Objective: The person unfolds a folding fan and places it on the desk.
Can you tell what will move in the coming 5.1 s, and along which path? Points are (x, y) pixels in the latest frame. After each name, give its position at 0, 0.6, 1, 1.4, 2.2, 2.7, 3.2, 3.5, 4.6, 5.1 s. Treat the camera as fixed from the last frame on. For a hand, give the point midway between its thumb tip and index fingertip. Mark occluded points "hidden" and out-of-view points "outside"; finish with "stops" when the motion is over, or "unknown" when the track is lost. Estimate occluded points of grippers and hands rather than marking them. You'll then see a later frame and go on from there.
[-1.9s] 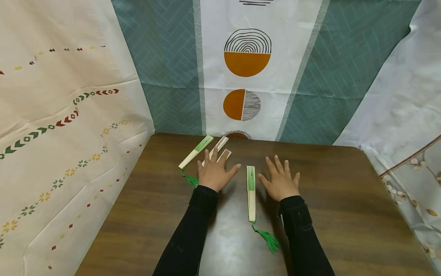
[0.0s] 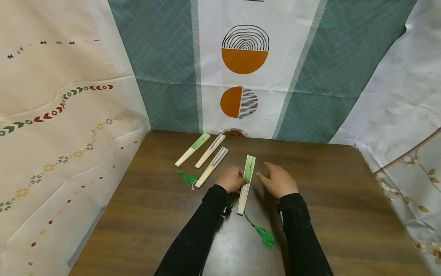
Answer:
green folding fan with tassel: (246, 184) (252, 175) (252, 169) (253, 165) (252, 159) (253, 154) (253, 150) (254, 148) (253, 138) (254, 134)
left hand: (244, 184) (251, 172) (250, 166) (247, 164) (242, 161) (239, 157) (234, 155) (234, 153) (227, 145) (225, 145)
right hand: (259, 169) (253, 170) (251, 170) (254, 169) (259, 163) (263, 160) (266, 159) (267, 158) (272, 157) (276, 154)

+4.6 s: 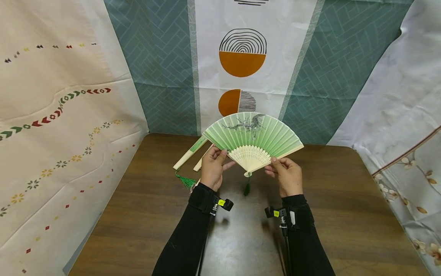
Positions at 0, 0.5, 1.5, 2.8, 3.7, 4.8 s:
green folding fan with tassel: (252, 141) (252, 137) (255, 128) (298, 149) (331, 166) (335, 171)
left hand: (225, 148) (223, 149) (221, 149) (265, 154) (297, 159) (295, 158)
right hand: (270, 159) (274, 157) (280, 154) (316, 175) (344, 190) (349, 194)

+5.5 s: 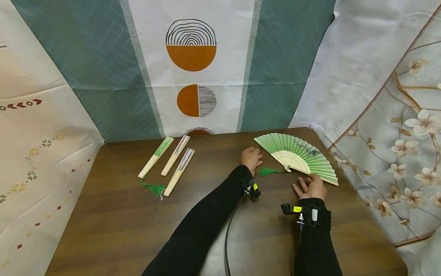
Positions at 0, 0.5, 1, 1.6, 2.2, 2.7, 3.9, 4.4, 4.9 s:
white folding fan with pink flowers: (179, 172) (179, 172) (177, 168) (179, 169) (189, 171) (205, 163) (217, 162) (218, 160) (218, 158)
left hand: (253, 148) (211, 152) (181, 172) (181, 174) (188, 176) (210, 165) (219, 166) (217, 165) (216, 164)
right hand: (310, 173) (281, 159) (233, 162) (225, 170) (226, 170) (227, 158) (226, 159) (229, 158) (231, 157)

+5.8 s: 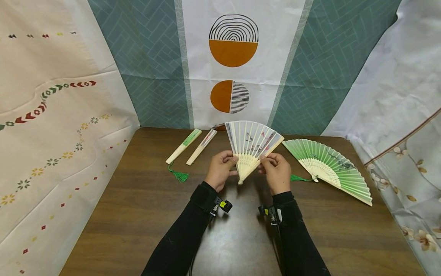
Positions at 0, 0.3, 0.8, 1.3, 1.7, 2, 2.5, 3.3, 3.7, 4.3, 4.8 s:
white folding fan with pink flowers: (250, 150) (249, 148) (248, 144) (248, 143) (247, 139) (246, 137) (246, 135) (245, 128) (246, 128) (266, 148) (282, 170)
left hand: (237, 157) (234, 156) (232, 153) (230, 152) (226, 150) (224, 149) (223, 147) (221, 149) (221, 150) (240, 160) (254, 173)
right hand: (261, 156) (262, 156) (264, 155) (265, 155) (266, 155) (267, 154) (270, 154) (274, 153) (274, 154) (288, 176) (303, 201)

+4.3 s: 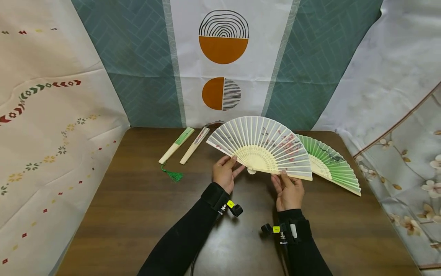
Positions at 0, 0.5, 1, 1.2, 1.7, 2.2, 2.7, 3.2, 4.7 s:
white folding fan with pink flowers: (259, 144) (275, 165) (278, 176) (279, 177) (280, 180) (278, 181) stops
left hand: (234, 157) (248, 170) (250, 177) (250, 179) (250, 182) (247, 181) (245, 183) (243, 183) (192, 158)
right hand: (282, 171) (297, 195) (300, 203) (300, 204) (300, 207) (301, 209) (300, 212) (301, 215) (225, 168)

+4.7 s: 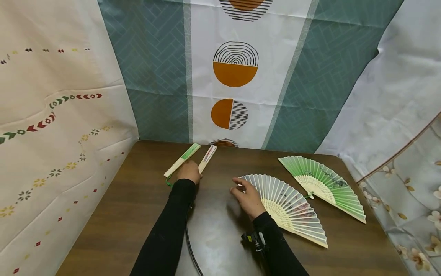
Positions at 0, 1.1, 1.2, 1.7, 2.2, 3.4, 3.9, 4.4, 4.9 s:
white folding fan with red blossoms: (205, 163) (227, 159) (231, 162) (241, 171) (239, 175) (240, 169) (242, 164) (243, 157) (244, 152)
left hand: (196, 174) (222, 177) (225, 180) (233, 189) (238, 162) (233, 161) (228, 156) (220, 151) (217, 147)
right hand: (229, 185) (234, 171) (235, 169) (239, 167) (237, 171) (242, 170) (249, 167) (255, 165) (259, 165)

